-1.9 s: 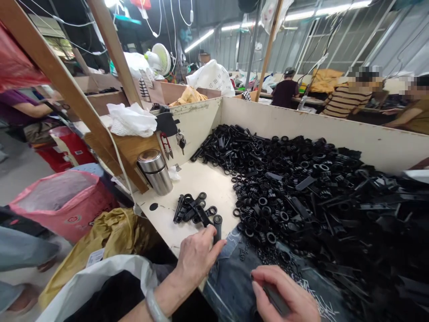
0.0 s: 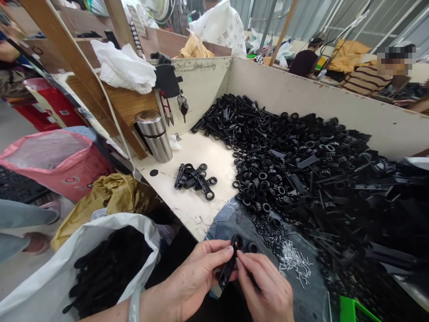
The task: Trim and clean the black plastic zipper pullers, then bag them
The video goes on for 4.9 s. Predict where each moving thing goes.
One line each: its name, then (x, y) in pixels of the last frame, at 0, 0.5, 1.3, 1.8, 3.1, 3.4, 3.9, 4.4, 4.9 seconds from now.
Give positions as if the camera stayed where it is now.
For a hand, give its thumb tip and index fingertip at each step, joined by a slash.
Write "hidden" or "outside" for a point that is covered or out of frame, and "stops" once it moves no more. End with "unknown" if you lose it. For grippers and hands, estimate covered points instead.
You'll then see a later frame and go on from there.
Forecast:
black plastic puller with ring end: (229, 260) (224, 258) (203, 242) (204, 241) (202, 234) (202, 234) (203, 236) stops
left hand: (233, 248)/(230, 246) (229, 244)/(227, 244) (213, 229)/(213, 229) (212, 232)/(213, 230) (212, 225)/(214, 228) (212, 225)/(214, 229) (212, 229)/(212, 231) stops
right hand: (241, 266)/(235, 257) (239, 264)/(234, 253) (222, 243)/(216, 236) (223, 245)/(217, 237) (221, 230)/(216, 232) (222, 234)/(216, 233) (222, 240)/(217, 235) (223, 241)/(216, 237) (226, 243)/(219, 237)

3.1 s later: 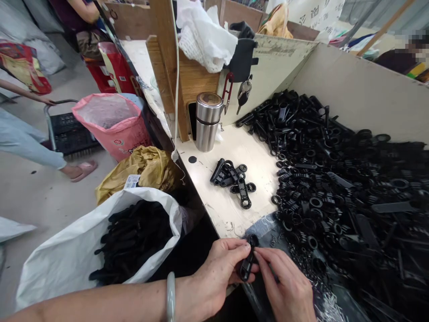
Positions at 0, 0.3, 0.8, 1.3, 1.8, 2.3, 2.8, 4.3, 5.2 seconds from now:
black plastic puller with ring end: (248, 257) (248, 258) (248, 259) (248, 261) (248, 261) (249, 263) (250, 264) stops
left hand: (251, 244)/(249, 245) (253, 245)/(249, 246) (251, 248)/(245, 246) (251, 250)/(245, 247) (253, 250)/(247, 247) (252, 249)/(246, 247) (253, 251)/(247, 248) stops
right hand: (265, 257)/(255, 253) (264, 261)/(254, 254) (263, 268)/(254, 257) (263, 269)/(254, 259) (262, 269)/(255, 259) (266, 266)/(257, 262) (268, 269)/(258, 263) (266, 268)/(259, 268) (275, 273)/(270, 279)

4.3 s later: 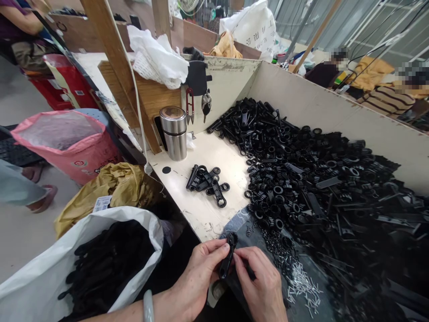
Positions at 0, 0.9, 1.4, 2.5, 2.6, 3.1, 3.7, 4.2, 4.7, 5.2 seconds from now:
black plastic puller with ring end: (227, 256) (229, 257) (236, 238) (207, 239) (204, 239) (209, 238) (225, 258) (227, 263) stops
left hand: (228, 243)/(226, 242) (229, 246)/(227, 241) (236, 240)/(248, 230) (225, 241)/(220, 251) (222, 238)/(218, 249) (227, 239)/(221, 249) (245, 263)/(232, 281) (245, 270)/(236, 284) (247, 269)/(238, 285) (248, 267)/(239, 286)
right hand: (239, 255)/(233, 257) (246, 257)/(243, 264) (265, 261)/(260, 267) (249, 252)/(243, 250) (246, 246)/(242, 248) (236, 243)/(234, 249) (248, 265)/(240, 267) (248, 269)/(245, 279) (249, 272)/(244, 279) (248, 274)/(242, 279)

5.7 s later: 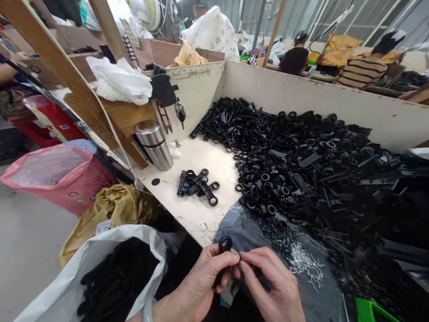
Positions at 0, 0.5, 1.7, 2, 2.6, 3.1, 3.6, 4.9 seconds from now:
black plastic puller with ring end: (223, 256) (223, 260) (230, 262) (228, 265) (224, 264) stops
left hand: (237, 253)/(233, 259) (238, 254)/(230, 257) (235, 248)/(232, 263) (231, 251)/(230, 263) (228, 246)/(228, 257) stops
right hand: (245, 264)/(239, 258) (245, 263)/(241, 259) (242, 263)/(235, 258) (237, 270)/(231, 261) (235, 262)/(229, 260) (233, 257)/(229, 259) (238, 260)/(230, 256) (235, 252)/(236, 265)

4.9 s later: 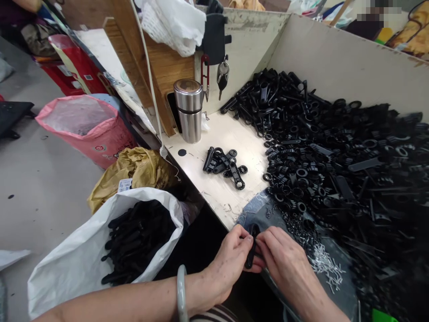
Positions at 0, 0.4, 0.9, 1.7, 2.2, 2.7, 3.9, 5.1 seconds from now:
right hand: (263, 239)/(260, 251) (262, 247)/(254, 247) (258, 251)/(259, 253) (263, 236)/(263, 247) (260, 248)/(259, 250) (256, 250)/(255, 247) (263, 233)/(262, 245) (259, 240)/(258, 239)

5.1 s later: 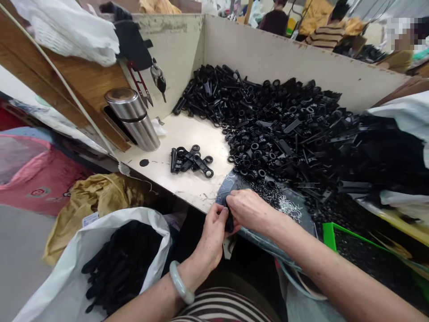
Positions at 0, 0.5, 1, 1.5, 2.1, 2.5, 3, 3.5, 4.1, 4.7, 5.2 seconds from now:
black plastic puller with ring end: (229, 217) (229, 214) (228, 218) (228, 215) (228, 214) (227, 213) (228, 211) (226, 217) (238, 207) (242, 200) (246, 190)
flat black plastic puller piece: hidden hidden hidden hidden hidden hidden hidden hidden (275, 211) (275, 211) (264, 201)
left hand: (234, 203)/(227, 213) (231, 203)/(226, 212) (233, 206)/(227, 213) (231, 205)/(227, 212) (231, 201)/(227, 212) (229, 200)/(227, 210) (229, 199)/(228, 209) (232, 204)/(225, 212) (241, 200)/(242, 198) (253, 210)/(252, 194) (256, 191)/(254, 183)
right hand: (234, 210)/(234, 210) (234, 210)/(235, 211) (235, 218)/(233, 218) (235, 205)/(235, 213) (235, 206)/(236, 213) (236, 207)/(235, 212) (236, 206)/(235, 212) (233, 218)/(227, 217) (312, 178)/(308, 177) (302, 184)/(294, 185) (272, 207)/(264, 211)

